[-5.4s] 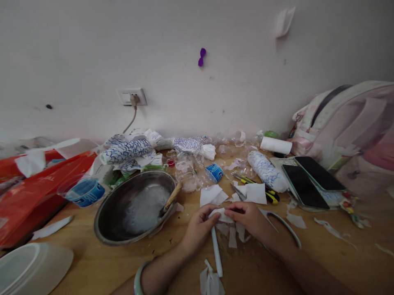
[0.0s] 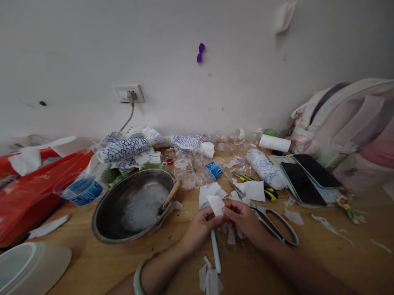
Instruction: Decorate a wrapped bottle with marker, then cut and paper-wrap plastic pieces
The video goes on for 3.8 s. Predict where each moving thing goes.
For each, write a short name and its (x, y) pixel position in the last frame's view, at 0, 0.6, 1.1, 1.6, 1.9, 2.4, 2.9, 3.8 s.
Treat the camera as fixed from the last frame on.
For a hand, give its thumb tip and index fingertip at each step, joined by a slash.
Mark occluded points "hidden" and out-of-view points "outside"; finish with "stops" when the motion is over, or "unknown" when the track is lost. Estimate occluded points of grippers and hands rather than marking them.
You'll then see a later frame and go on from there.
small white paper piece: (217, 205) (215, 206) (215, 206) (216, 207) (216, 206) (218, 211) (219, 214) (216, 211)
left hand: (228, 218)/(227, 219) (225, 212)/(222, 211) (223, 213)/(219, 218) (226, 215)/(220, 222) (227, 214)/(219, 220) (226, 220)/(224, 223) (231, 226)/(229, 223) (225, 218)/(222, 223)

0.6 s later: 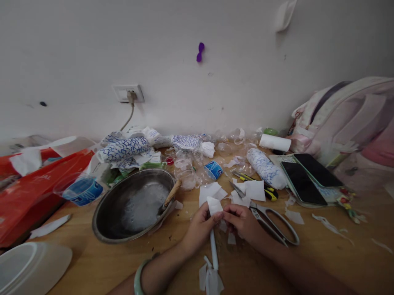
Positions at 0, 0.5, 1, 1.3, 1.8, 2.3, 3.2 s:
small white paper piece: (215, 206) (215, 206) (216, 207) (216, 206) (218, 211) (219, 214) (216, 211)
left hand: (225, 212)/(222, 210) (223, 213)/(219, 218) (226, 215)/(220, 222) (227, 214)/(219, 220) (226, 220)/(224, 223) (231, 226)/(229, 223) (225, 217)/(222, 223)
right hand: (218, 213)/(224, 222) (219, 209)/(220, 214) (219, 213)/(224, 215) (219, 211)/(223, 216) (219, 211)/(221, 217) (219, 216)/(227, 219) (219, 210)/(222, 216)

